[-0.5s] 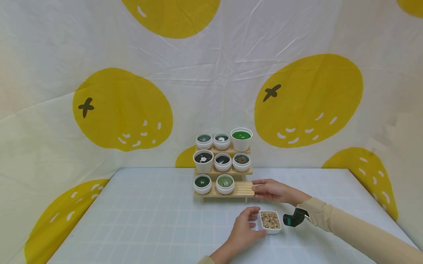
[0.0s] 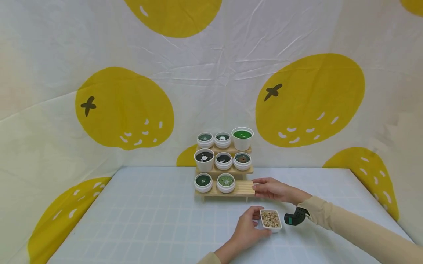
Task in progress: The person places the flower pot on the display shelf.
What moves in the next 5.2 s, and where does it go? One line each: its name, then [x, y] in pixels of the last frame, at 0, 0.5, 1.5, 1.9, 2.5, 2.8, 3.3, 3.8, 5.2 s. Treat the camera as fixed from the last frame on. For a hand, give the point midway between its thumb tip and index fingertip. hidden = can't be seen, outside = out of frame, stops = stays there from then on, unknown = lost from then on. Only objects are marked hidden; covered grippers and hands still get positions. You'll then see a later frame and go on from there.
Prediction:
square white flower pot with pebbles: [271, 220] [266, 219] [247, 199] [245, 195] [245, 190] [245, 189] [245, 188] [245, 187] [245, 183]
left hand: [269, 224] [265, 223] [247, 203] [245, 198] [245, 194] [245, 194] [248, 196] [246, 200] [251, 200]

